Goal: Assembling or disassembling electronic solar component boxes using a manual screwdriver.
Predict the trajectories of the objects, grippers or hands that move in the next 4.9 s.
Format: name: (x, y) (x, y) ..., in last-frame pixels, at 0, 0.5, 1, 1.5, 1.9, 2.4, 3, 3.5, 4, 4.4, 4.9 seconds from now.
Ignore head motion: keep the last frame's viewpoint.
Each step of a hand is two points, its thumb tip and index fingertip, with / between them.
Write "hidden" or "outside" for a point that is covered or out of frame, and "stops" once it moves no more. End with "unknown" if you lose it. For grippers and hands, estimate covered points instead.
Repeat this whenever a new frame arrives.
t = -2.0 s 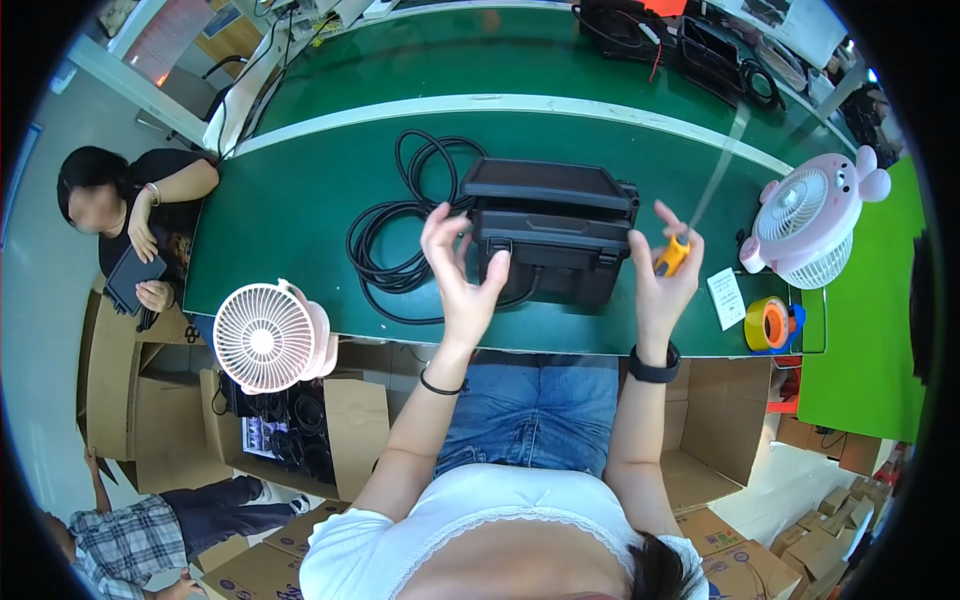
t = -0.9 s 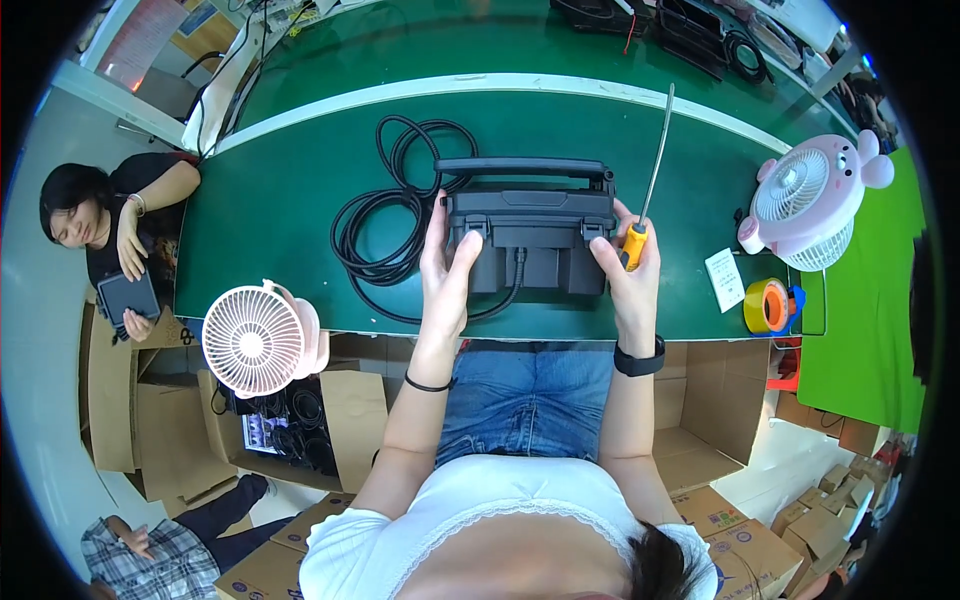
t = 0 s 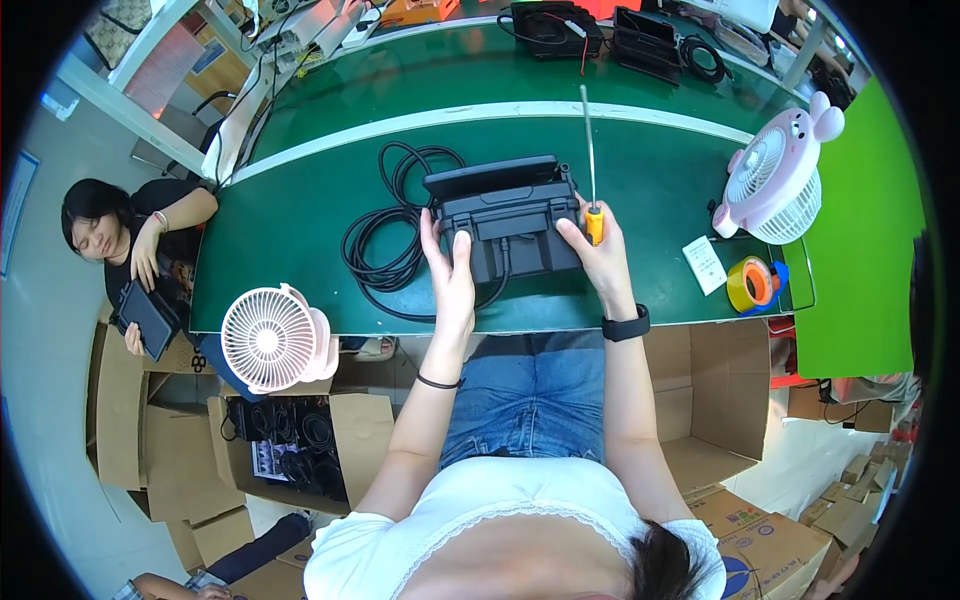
yellow-handled screwdriver: (594, 199) (593, 205) (574, 293) (579, 292) (572, 282) (569, 284) (564, 289) (559, 306) (542, 303) (530, 313) (647, 237)
black solar panel box with cable: (506, 219) (509, 210) (495, 187) (496, 186) (494, 187) (494, 186) (494, 183) (496, 185) (496, 185) (495, 184) (528, 253)
left hand: (461, 232)/(423, 210) (529, 228)/(529, 181) (474, 156)/(483, 161) (468, 158)/(481, 160) (471, 159)/(481, 161) (471, 161)/(481, 161) (464, 168)/(476, 164) (468, 171)/(480, 164) unknown
right hand: (558, 222)/(581, 222) (566, 223)/(583, 217) (586, 308)/(584, 288) (585, 304)/(584, 285) (576, 296)/(578, 273) (573, 298)/(574, 275) (568, 304)/(569, 280) (564, 321)/(566, 295) (548, 320)/(550, 296) (538, 328)/(518, 315) (623, 247)/(634, 243)

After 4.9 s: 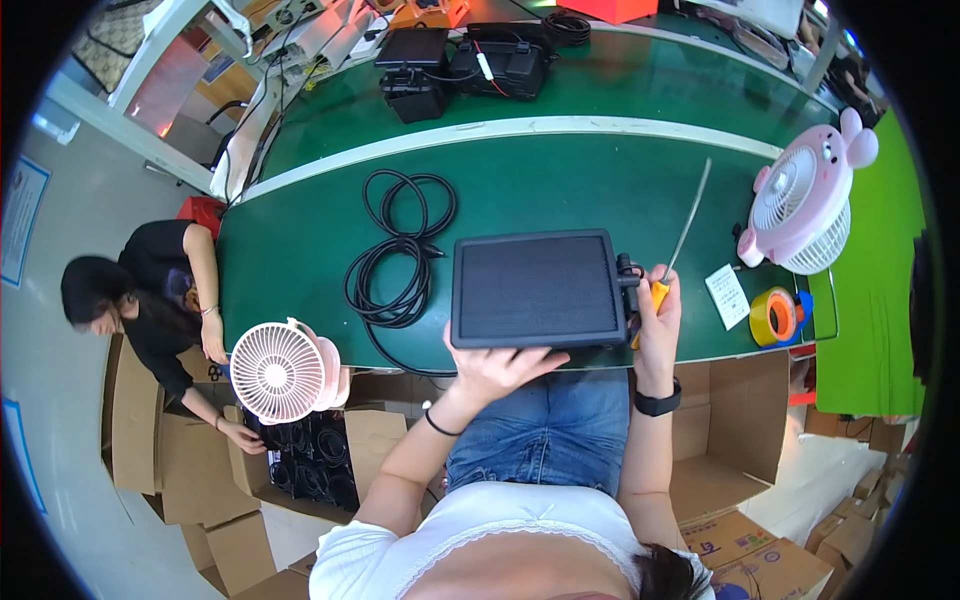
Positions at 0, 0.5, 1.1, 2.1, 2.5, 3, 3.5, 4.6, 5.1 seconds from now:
yellow-handled screwdriver: (667, 270) (650, 251) (643, 271) (633, 281) (661, 292) (663, 287) (656, 281) (624, 286) (612, 294)
black solar panel box with cable: (540, 291) (448, 227) (274, 206) stops
black solar panel box with cable: (413, 73) (413, 73) (413, 73) (413, 73) (413, 73) (413, 73) (361, 71) (427, 285) (449, 286)
open black box with cable: (502, 63) (502, 63) (502, 63) (502, 53) (633, 114) (670, 167) stops
left hand: (555, 352)/(544, 329) (462, 275)/(453, 258) (362, 175)/(339, 154) (483, 102)/(500, 68) (610, 152)/(623, 127) (497, 120)/(489, 100) (393, 118)/(336, 127) (536, 350)/(475, 321) (448, 276)/(423, 211)
right hand: (642, 281)/(654, 276) (622, 262)/(634, 255) (619, 287)/(626, 276) (608, 296)/(618, 282) (627, 297)/(641, 289) (634, 295)/(645, 284) (630, 293)/(637, 281) (605, 300)/(607, 280) (578, 323)/(599, 296)

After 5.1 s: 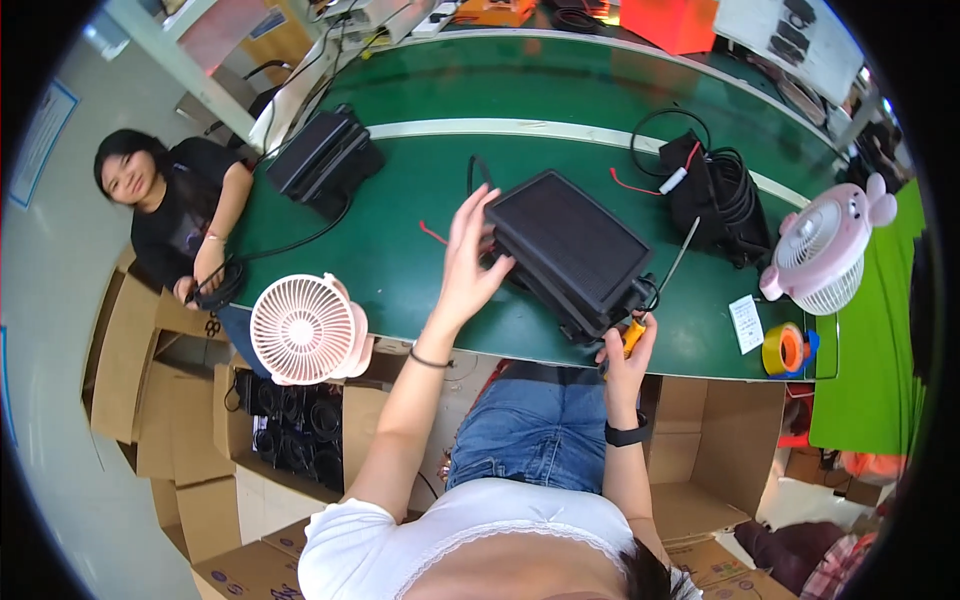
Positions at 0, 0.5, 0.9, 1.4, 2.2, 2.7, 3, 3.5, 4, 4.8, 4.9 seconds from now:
yellow-handled screwdriver: (650, 306) (665, 310) (664, 312) (669, 313) (666, 306) (670, 300) (674, 302) (664, 252) (686, 236) (683, 281) (685, 281)
black solar panel box with cable: (570, 255) (577, 281) (575, 274) (577, 277) (581, 272) (576, 269) (580, 271) (579, 272) (580, 267) (584, 256) (584, 255)
coiled black cable: hidden (566, 303) (585, 309) (429, 230) stops
left hand: (504, 260)/(494, 191) (523, 246)/(507, 175) (577, 326)/(591, 285) (462, 277)/(479, 258) (501, 278)/(536, 227) (565, 328)/(597, 309) (522, 300)/(541, 277) (564, 340)/(569, 322) (574, 360)/(547, 329) (534, 346)/(534, 321) (530, 339)/(537, 309)
right hand: (615, 328)/(637, 306) (628, 324)/(650, 304) (628, 328)/(650, 307) (629, 330)/(653, 308) (628, 326)/(650, 303) (626, 331)/(654, 298) (628, 334)/(660, 297) (633, 278)/(653, 257) (645, 254)/(672, 246) (636, 278)/(660, 280) (636, 278)/(661, 280)

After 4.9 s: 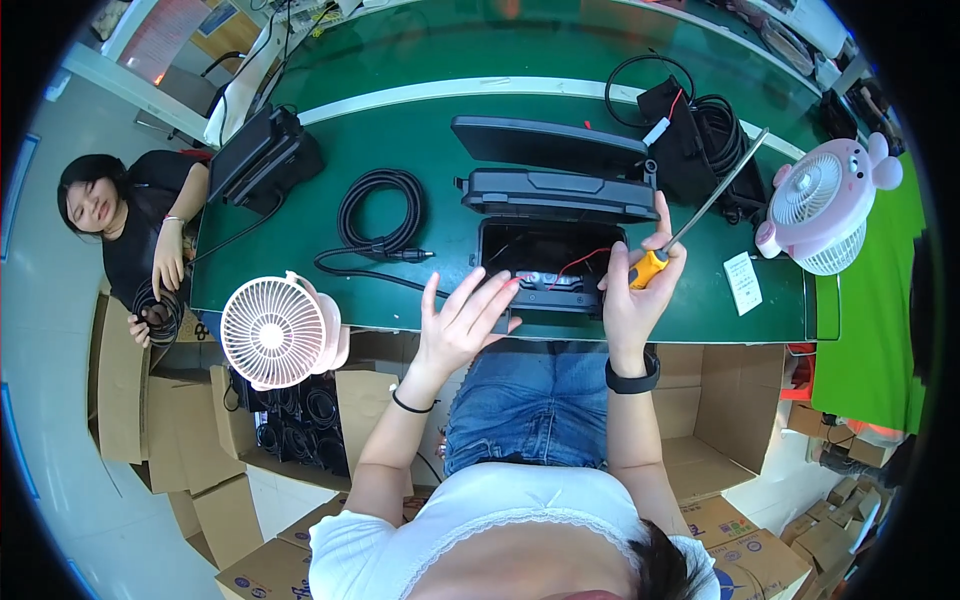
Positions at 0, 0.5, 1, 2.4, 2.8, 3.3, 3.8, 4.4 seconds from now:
yellow-handled screwdriver: (672, 243) (677, 248) (705, 248) (679, 161) (675, 171) (646, 290) (648, 292) (676, 240)
black solar panel box with cable: (554, 225) (554, 227) (558, 226) (546, 204) (548, 205) (545, 234) (544, 231) (536, 225)
left hand: (508, 313)/(511, 282) (503, 303)/(516, 271) (526, 297)/(500, 273) (518, 269)/(490, 245) (517, 267)/(489, 240) (506, 262)/(459, 240) (503, 264)/(457, 210) (497, 269)/(452, 217)
right hand: (617, 241)/(645, 243) (622, 243)/(650, 248) (658, 261)/(683, 255) (637, 162)/(658, 164) (644, 181)/(654, 180) (587, 300)/(635, 293) (590, 296)/(628, 298) (622, 245)/(645, 248)

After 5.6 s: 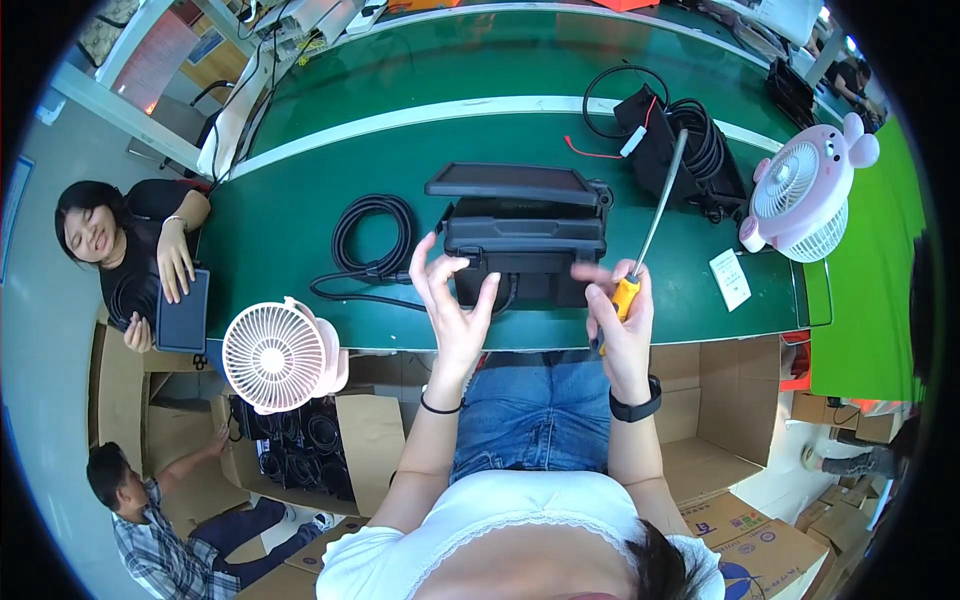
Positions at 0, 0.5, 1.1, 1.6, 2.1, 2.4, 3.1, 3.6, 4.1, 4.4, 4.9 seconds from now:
yellow-handled screwdriver: (639, 265) (650, 248) (620, 209) (639, 259) (612, 319) (585, 306) (581, 301) (578, 322) (567, 337) (570, 334) (563, 342)
black solar panel box with cable: (523, 235) (523, 237) (517, 214) (506, 210) (506, 205) (504, 204) (508, 204) (509, 210) (517, 215) (520, 218) (524, 219)
left hand: (494, 277)/(458, 258) (470, 266)/(448, 247) (469, 230)/(431, 185) (467, 230)/(417, 195) (531, 203)/(526, 160) (505, 177)/(511, 172) (486, 175)/(507, 177) (477, 185)/(505, 184) (483, 199)/(510, 192) stops
right hand: (592, 285)/(615, 274) (579, 264)/(615, 252) (572, 227)/(604, 221) (617, 276)/(627, 253) (619, 345)/(622, 314) (598, 332)/(596, 302) (601, 339)/(595, 302) (583, 348)/(583, 312) (574, 368)/(576, 333) (586, 369)/(582, 332) (571, 372)/(574, 333)

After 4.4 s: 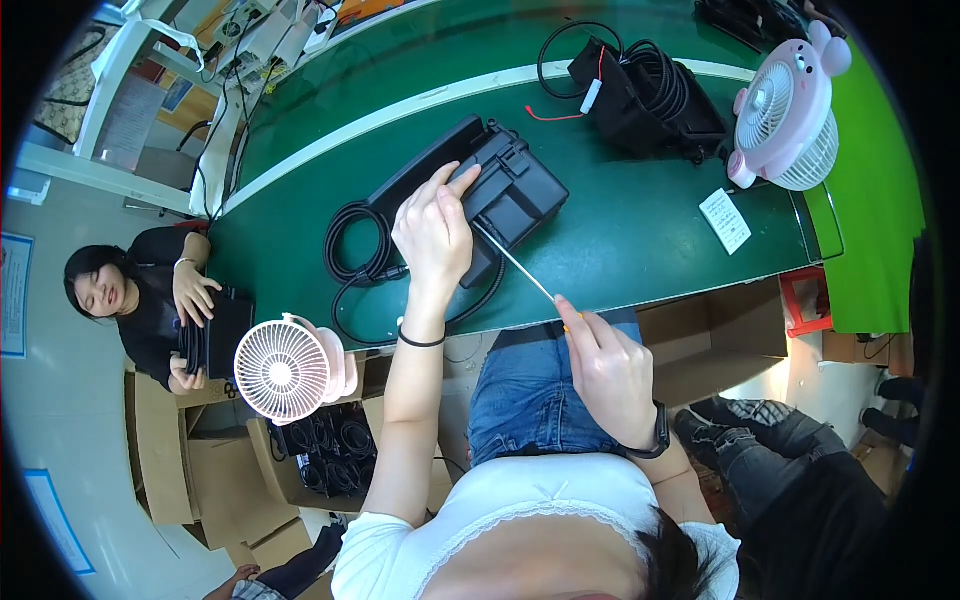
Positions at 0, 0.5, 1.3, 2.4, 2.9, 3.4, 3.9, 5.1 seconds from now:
yellow-handled screwdriver: (557, 303) (551, 313) (667, 238) (674, 219) (686, 226) (699, 244) (670, 240) (654, 228)
black solar panel box with cable: (477, 196) (479, 197) (506, 256) (471, 287) (372, 190) (270, 201) (292, 206) (292, 206)
open black box with cable: (646, 100) (646, 100) (646, 100) (646, 100) (646, 100) (646, 100) (646, 100) (579, 204)
left hand: (444, 187)/(474, 174) (445, 191)/(473, 175) (523, 328)/(537, 285) (502, 342)/(414, 294) (397, 197)/(336, 206) (278, 209)/(257, 250) (575, 131)/(580, 86) (616, 312)/(625, 285)
right hand: (580, 336)/(567, 299) (565, 341)/(560, 302) (638, 249)/(646, 246) (650, 222)/(649, 223) (664, 229)/(662, 227) (682, 235)/(675, 235) (667, 231)/(656, 230) (638, 226)/(632, 220)

